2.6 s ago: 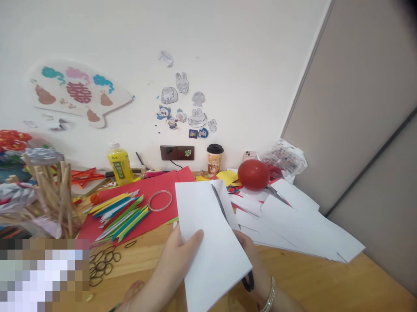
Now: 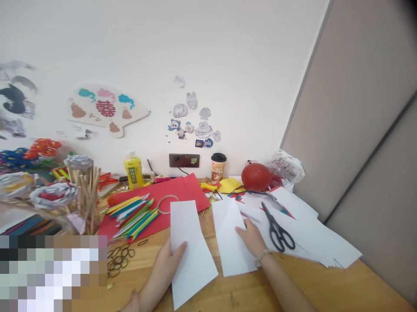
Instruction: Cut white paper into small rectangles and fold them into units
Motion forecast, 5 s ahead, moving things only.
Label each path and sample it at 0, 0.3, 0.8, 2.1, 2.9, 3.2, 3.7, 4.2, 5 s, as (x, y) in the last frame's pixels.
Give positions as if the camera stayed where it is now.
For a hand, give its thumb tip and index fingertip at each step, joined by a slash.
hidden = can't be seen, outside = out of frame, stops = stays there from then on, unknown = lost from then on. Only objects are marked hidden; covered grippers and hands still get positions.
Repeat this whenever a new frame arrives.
stack of white paper: (190, 251) (194, 254) (205, 261) (203, 239) (202, 242) (207, 239) (204, 234) (196, 244) (203, 235)
long white paper strips: (235, 237) (219, 246) hidden hidden hidden hidden hidden hidden hidden
left hand: (187, 242)/(185, 238) (192, 240)/(194, 240) (194, 267)/(205, 268) (185, 246)/(194, 244) (185, 245)/(190, 246) (189, 250)/(197, 249) (192, 248)/(198, 239) (200, 248)/(201, 251) (181, 231)/(183, 254)
right hand: (238, 227)/(238, 225) (227, 229)/(226, 223) (224, 249)/(223, 230) (222, 242)/(213, 234) (222, 246)/(220, 237) (223, 244)/(220, 230) (210, 257)/(211, 244) (207, 262)/(203, 250) (231, 231)/(224, 216)

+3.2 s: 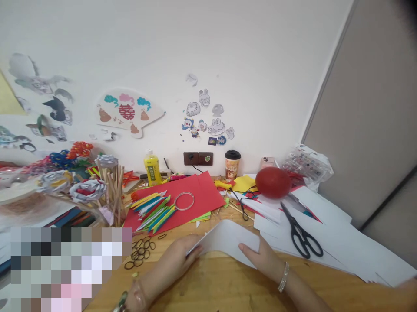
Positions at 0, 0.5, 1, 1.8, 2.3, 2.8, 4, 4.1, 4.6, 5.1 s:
stack of white paper: (223, 237) (220, 232) (212, 242) (219, 234) (222, 242) (224, 250) (220, 247) (215, 248) (222, 254) (223, 260)
left hand: (206, 247)/(213, 247) (208, 246)/(214, 237) (216, 247)/(217, 249) (198, 228)/(200, 251) (204, 242)/(196, 275) (206, 251)/(202, 272) unknown
right hand: (240, 244)/(236, 229) (227, 256)/(228, 243) (225, 262)/(219, 249) (249, 232)/(241, 215) (249, 234)/(242, 222) (249, 230)/(248, 234) (225, 260)/(226, 225) (221, 268)/(224, 226) (231, 239)/(233, 225) (230, 243)/(228, 234)

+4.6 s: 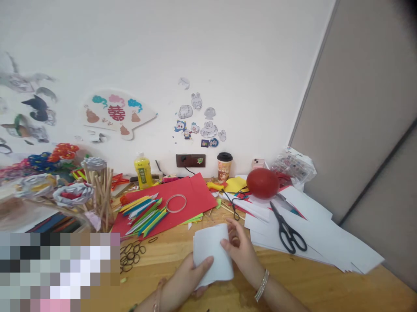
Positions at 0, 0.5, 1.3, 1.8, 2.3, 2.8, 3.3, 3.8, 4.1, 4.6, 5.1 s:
stack of white paper: (213, 254) (213, 259) (215, 266) (210, 261) (202, 248) (198, 243) (211, 262) (213, 265) (207, 259) (199, 247) (200, 255)
left hand: (215, 255)/(213, 266) (214, 252)/(216, 273) (209, 254)/(208, 272) (207, 250)/(206, 269) (202, 239)/(200, 261) (200, 240)/(198, 259) (209, 254)/(211, 269) (210, 260)/(208, 266) (206, 249)/(205, 263) (198, 240)/(201, 259) (193, 251)/(205, 251)
right hand: (221, 238)/(223, 225) (220, 242)/(219, 234) (228, 233)/(227, 250) (221, 241)/(224, 257) (215, 247)/(215, 254) (217, 245)/(214, 255) (223, 239)/(218, 251) (225, 237)/(230, 256) (218, 249)/(227, 269) (218, 248)/(225, 262) (213, 279)/(213, 227)

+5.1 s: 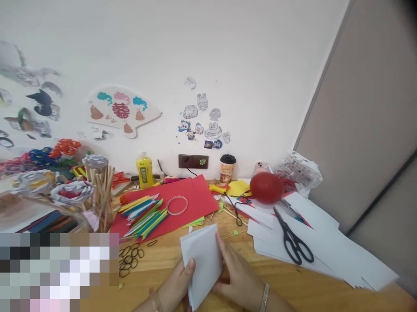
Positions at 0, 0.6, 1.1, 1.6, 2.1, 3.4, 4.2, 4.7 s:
black-handled scissors: (291, 237) (291, 237) (291, 237) (291, 237) (291, 237) (291, 237) (274, 215) (231, 255)
stack of white paper: (202, 263) (214, 244) (211, 232) (211, 235) (214, 239) (218, 258) (183, 214) (174, 208)
left hand: (196, 258)/(207, 258) (200, 245)/(201, 265) (197, 246)/(199, 252) (198, 249)/(202, 244) (202, 256)/(214, 243) (199, 254)/(202, 251) (175, 223)/(172, 222) (169, 219)/(165, 217)
right hand: (215, 289)/(216, 233) (232, 244)/(225, 241) (238, 234)/(237, 224) (230, 242)/(229, 231) (231, 252)/(228, 239) (241, 228)/(234, 234) (278, 218)/(279, 206) (239, 279)/(223, 265)

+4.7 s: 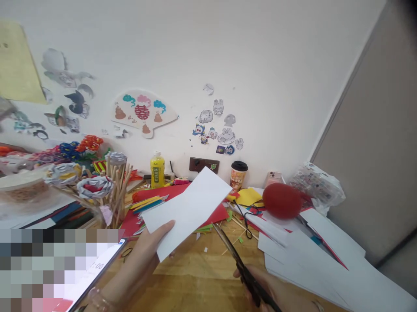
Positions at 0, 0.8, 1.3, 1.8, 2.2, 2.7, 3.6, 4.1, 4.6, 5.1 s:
black-handled scissors: (244, 271) (234, 274) (233, 272) (234, 273) (234, 271) (235, 270) (233, 266) (234, 268) stops
stack of white paper: (186, 211) (208, 234) (208, 237) (208, 236) (209, 232) (208, 233) (205, 233) stops
left hand: (181, 222)/(177, 220) (193, 238)/(186, 234) (191, 242)/(188, 236) (191, 241)/(187, 235) (192, 240)/(189, 234) (192, 243)/(184, 226) (189, 240)/(187, 230) stops
right hand: (253, 301)/(233, 281) (237, 285)/(217, 281) (233, 269)/(219, 279) (245, 293)/(219, 278) (255, 303)/(219, 277) (238, 278)/(221, 274) (240, 298)/(226, 280) (239, 297)/(228, 285) (238, 297)/(228, 291) (239, 298)/(227, 282)

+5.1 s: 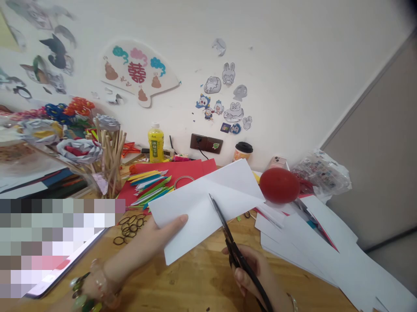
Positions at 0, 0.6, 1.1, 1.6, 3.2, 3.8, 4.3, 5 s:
black-handled scissors: (232, 245) (232, 244) (232, 246) (235, 245) (238, 249) (238, 247) (240, 247) (281, 224)
stack of white paper: (203, 208) (204, 211) (205, 213) (209, 225) (206, 242) (205, 243) (210, 248) (177, 204)
left hand: (187, 213)/(185, 203) (191, 216)/(185, 202) (191, 217)/(187, 208) (196, 226)/(194, 221) (206, 235)/(205, 231) (208, 238)/(206, 232) (211, 243)/(209, 239) (185, 204)/(183, 196)
right hand: (235, 272)/(223, 255) (230, 269)/(225, 258) (227, 270)/(226, 264) (237, 269)/(225, 256) (232, 260)/(229, 269) (231, 258)/(230, 268) (229, 252)/(230, 266) (292, 239)/(290, 230)

